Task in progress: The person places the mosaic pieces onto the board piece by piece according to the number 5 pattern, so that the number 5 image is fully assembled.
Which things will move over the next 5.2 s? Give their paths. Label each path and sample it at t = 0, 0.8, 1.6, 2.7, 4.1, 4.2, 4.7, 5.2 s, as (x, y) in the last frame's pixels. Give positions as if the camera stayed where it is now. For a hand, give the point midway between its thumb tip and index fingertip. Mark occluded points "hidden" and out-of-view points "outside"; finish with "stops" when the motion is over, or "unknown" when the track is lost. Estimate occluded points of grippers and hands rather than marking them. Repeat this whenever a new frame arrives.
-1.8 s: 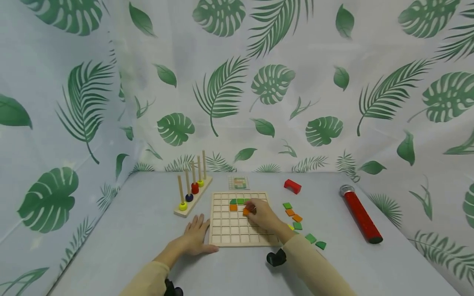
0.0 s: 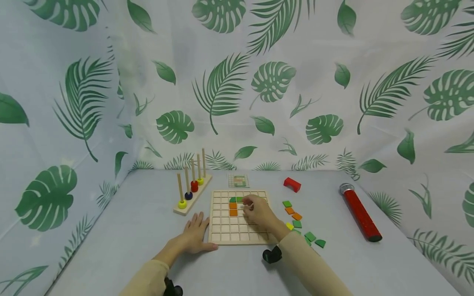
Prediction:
orange square tile: (290, 210) hidden (291, 209) (264, 205) (241, 212) stops
right hand: (250, 204) (283, 204) (300, 208) (273, 202) (249, 209) (249, 209) (257, 206) (283, 204)

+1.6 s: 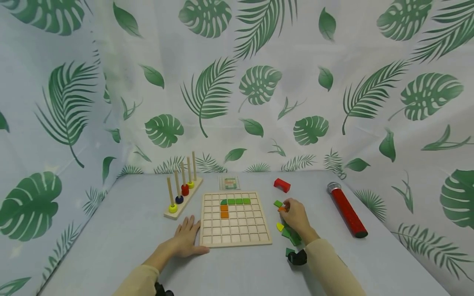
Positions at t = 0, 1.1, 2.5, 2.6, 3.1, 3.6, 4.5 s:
orange square tile: (281, 209) (255, 206) (232, 213) stops
right hand: (290, 208) (264, 203) (240, 210) (240, 210) (248, 207) (273, 204) (294, 211)

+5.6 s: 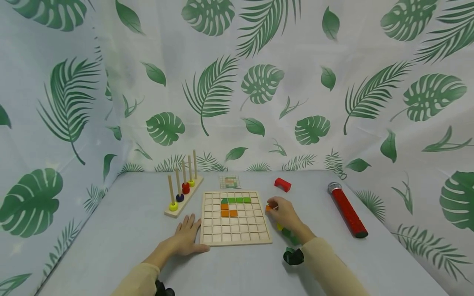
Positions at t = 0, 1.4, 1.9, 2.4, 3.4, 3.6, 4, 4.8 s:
orange square tile: (268, 208) (241, 213) stops
right hand: (276, 206) (248, 209) (248, 209) (266, 207) (296, 217) (295, 219) (293, 218) (280, 221)

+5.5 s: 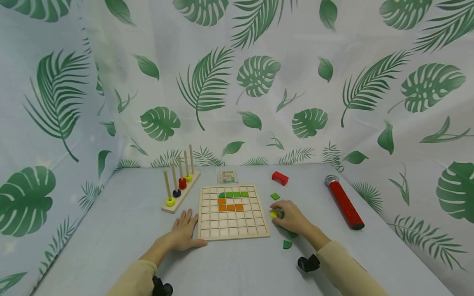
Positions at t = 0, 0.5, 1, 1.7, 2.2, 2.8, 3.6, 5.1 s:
yellow quarter-circle tile: (273, 215) (272, 213) (265, 205) (247, 206) stops
right hand: (279, 213) (279, 211) (272, 203) (253, 203) (252, 204) (255, 204) (251, 202) (287, 211)

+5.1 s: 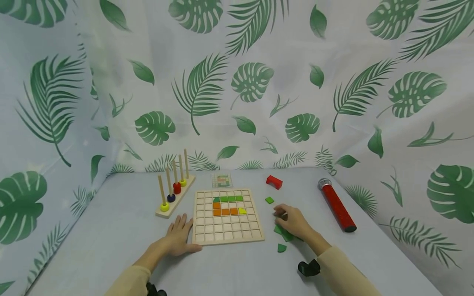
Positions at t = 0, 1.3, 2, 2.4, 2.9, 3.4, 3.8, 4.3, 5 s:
green square tile: (280, 218) (270, 215) (245, 216) stops
right hand: (281, 214) (276, 211) (250, 213) (251, 213) (258, 213) (282, 214) (288, 220) (283, 227) (282, 222)

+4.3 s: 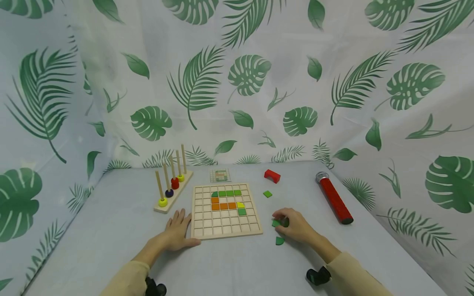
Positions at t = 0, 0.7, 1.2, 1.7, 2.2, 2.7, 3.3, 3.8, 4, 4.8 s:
green square tile: (276, 223) (273, 219) (262, 217) (246, 219) stops
green quarter-circle tile: (279, 241) (279, 241) (279, 241) (279, 241) (279, 241) (279, 241) (279, 241) (279, 241) (280, 240) (266, 227)
right hand: (281, 221) (280, 216) (270, 213) (254, 216) (250, 216) (254, 213) (274, 218) (281, 231) (282, 238) (270, 224)

